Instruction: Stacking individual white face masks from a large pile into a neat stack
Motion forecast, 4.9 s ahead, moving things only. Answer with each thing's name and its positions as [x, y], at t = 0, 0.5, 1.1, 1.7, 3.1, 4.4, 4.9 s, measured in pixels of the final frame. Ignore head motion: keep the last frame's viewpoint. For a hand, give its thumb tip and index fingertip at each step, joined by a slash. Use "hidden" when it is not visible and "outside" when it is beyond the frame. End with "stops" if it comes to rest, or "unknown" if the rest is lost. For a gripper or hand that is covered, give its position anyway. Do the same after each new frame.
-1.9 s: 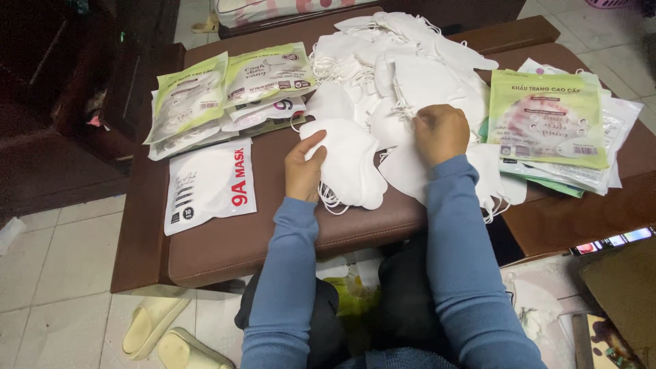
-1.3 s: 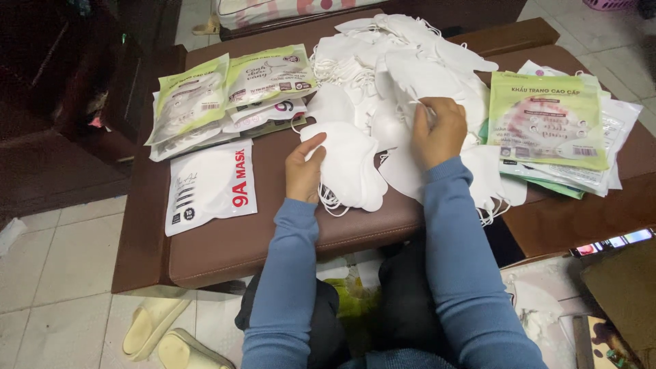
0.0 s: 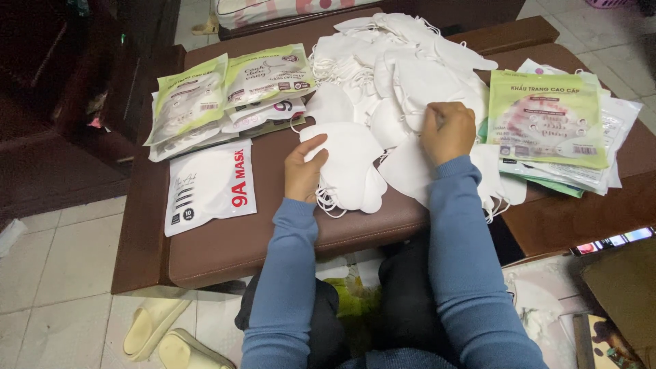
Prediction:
stack of white face masks: [346, 168] [345, 173] [346, 168] [345, 173] [347, 172] [344, 161] [328, 153]
white face mask: [428, 90] [339, 149] [343, 162] hidden hidden hidden hidden
white face mask: hidden [426, 88] [426, 90] [341, 155] hidden hidden hidden
white face mask: hidden hidden hidden [431, 91] [347, 165] hidden hidden
white face mask: hidden hidden hidden hidden [433, 91] [340, 149] [329, 145]
left hand: [326, 150]/[323, 137] [310, 125]/[321, 130] [326, 152]/[317, 133] [305, 126]/[317, 129] [330, 147]/[320, 140] [324, 145]/[302, 127] [306, 145]/[303, 132]
right hand: [430, 111]/[430, 107] [360, 156]/[354, 151] [409, 124]/[414, 112] [352, 163]/[345, 159] [355, 177]/[346, 173] [383, 109]/[392, 93] [373, 117]/[371, 108]

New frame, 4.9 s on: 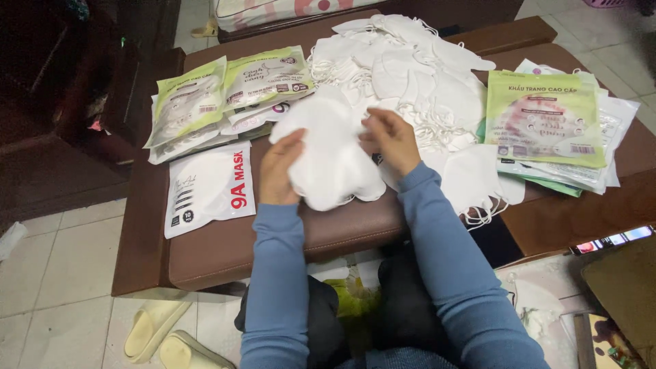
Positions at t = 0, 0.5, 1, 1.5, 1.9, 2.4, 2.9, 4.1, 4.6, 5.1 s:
stack of white face masks: [326, 154] [294, 148] [294, 150] [320, 154] [327, 159] [329, 160] [331, 163] [342, 167] [346, 168] [343, 180]
small bunch of white face masks: hidden [345, 163] [351, 134] [406, 111] [407, 120] [407, 120] [407, 120] [407, 120] hidden hidden
white face mask: hidden hidden hidden [410, 102] [412, 103] [391, 102] [334, 149] [340, 161] hidden hidden
white face mask: hidden hidden hidden hidden hidden hidden [409, 104] [410, 111] [383, 117] [332, 144]
left hand: [304, 146]/[300, 133] [272, 145]/[267, 128] [274, 144]/[269, 127] [300, 149]/[298, 135] [312, 146]/[311, 138] [304, 133]/[313, 137] [310, 140]/[311, 139] [331, 144]/[328, 147] [327, 141]/[311, 140] [315, 134]/[310, 136]
right hand: [370, 118]/[368, 108] [341, 176]/[352, 126] [369, 134]/[386, 90] [414, 119]/[447, 84] [420, 116]/[440, 89] [413, 106]/[422, 83] [344, 145]/[354, 122] [417, 119]/[446, 97] [416, 96]/[425, 93] [360, 122]/[358, 119]

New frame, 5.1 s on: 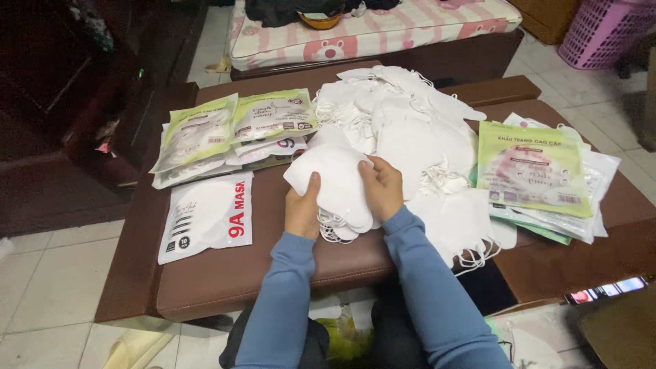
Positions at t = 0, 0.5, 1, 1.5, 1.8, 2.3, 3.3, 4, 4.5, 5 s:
stack of white face masks: [343, 210] [343, 210] [336, 201] [339, 191] [337, 193] [338, 200] [340, 200] [339, 196] [293, 193] [296, 203]
white face mask: [333, 179] [386, 150] [332, 180] [337, 186] hidden hidden hidden hidden hidden hidden
white face mask: hidden hidden [408, 150] [410, 152] [409, 151] [347, 176] [338, 193] hidden hidden hidden
white face mask: hidden hidden hidden hidden hidden [410, 145] [409, 149] [337, 190] hidden hidden
white face mask: hidden hidden hidden hidden hidden hidden hidden [413, 134] [351, 133] [302, 159]
left hand: [319, 170]/[314, 171] [293, 166]/[297, 169] [335, 176]/[320, 169] [327, 185]/[324, 165] [325, 186]/[321, 167] [318, 167]/[322, 168] [324, 185]/[322, 169] [324, 178]/[313, 169] [267, 184]/[256, 168] [248, 174]/[262, 177]
right hand: [361, 161]/[359, 158] [425, 145]/[419, 140] [348, 170]/[360, 145] [417, 149]/[436, 131] [418, 158]/[436, 149] [367, 160]/[372, 154] [429, 141]/[438, 132] [389, 148]/[394, 140] [366, 136]/[380, 115] [326, 142]/[330, 134]

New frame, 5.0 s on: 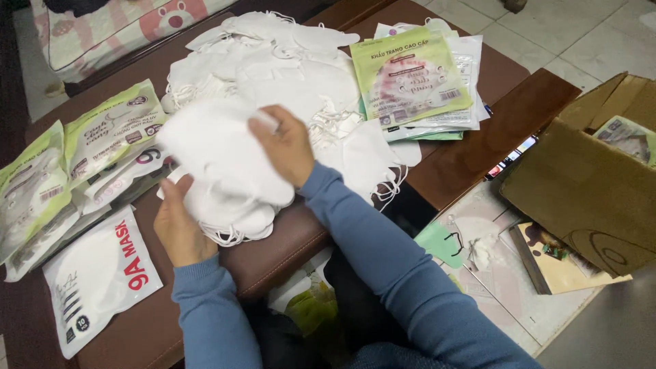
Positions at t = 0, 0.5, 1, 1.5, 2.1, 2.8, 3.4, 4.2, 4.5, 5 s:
stack of white face masks: [232, 200] [254, 191] [274, 192] [283, 199] [287, 195] [282, 192] [242, 184] [256, 184] [275, 188] [275, 195]
white face mask: [226, 149] [254, 178] [308, 137] [279, 177] [284, 189] hidden hidden hidden hidden hidden
white face mask: hidden hidden hidden [351, 119] [349, 120] [279, 183] hidden hidden hidden hidden
small bunch of white face masks: hidden hidden hidden hidden hidden hidden [294, 191] [347, 128] stops
white face mask: hidden hidden hidden hidden hidden hidden hidden [353, 118] [357, 122] [303, 158]
left hand: [166, 180]/[188, 178] [205, 170]/[221, 168] [247, 176]/[211, 151] [249, 176]/[218, 151] [258, 183]/[260, 170] [251, 175]/[234, 163] [211, 183]/[205, 168] [222, 180]/[217, 170] [247, 179]/[241, 168] [237, 166]/[248, 166]
right hand: [250, 122]/[253, 112] [284, 151]/[271, 136] [339, 120]/[332, 108] [302, 149]/[297, 137] [369, 109]/[372, 103] [309, 142]/[310, 130] [290, 194]/[299, 152] [350, 124]/[383, 84] [374, 119]/[389, 104] [333, 124]/[334, 118]

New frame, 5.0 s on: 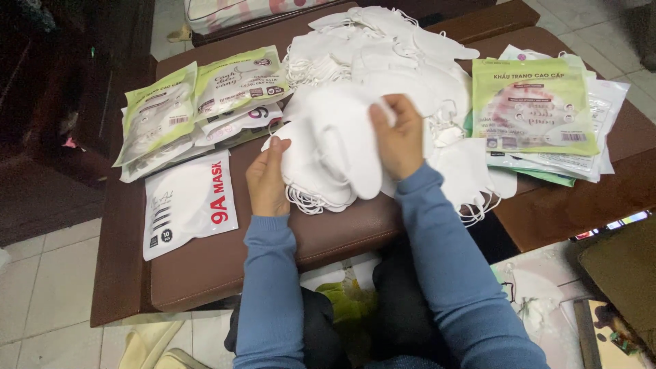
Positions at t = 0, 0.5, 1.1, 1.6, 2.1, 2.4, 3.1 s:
white face mask: [343, 138] [323, 163] [324, 163] hidden hidden hidden hidden
white face mask: hidden [396, 97] [395, 108] [360, 101] [298, 160] [313, 160] [318, 164]
left hand: [280, 139]/[289, 141] [297, 146]/[296, 145] [296, 144]/[294, 144] [297, 150]/[291, 146] [266, 144]/[264, 138] [293, 153]/[256, 124] [300, 161]/[298, 145]
right hand: [378, 106]/[380, 100] [355, 122]/[356, 117] [412, 111]/[429, 96] [389, 100]/[393, 94] [315, 145]/[319, 130] [377, 106]/[383, 91] [404, 116]/[431, 90]

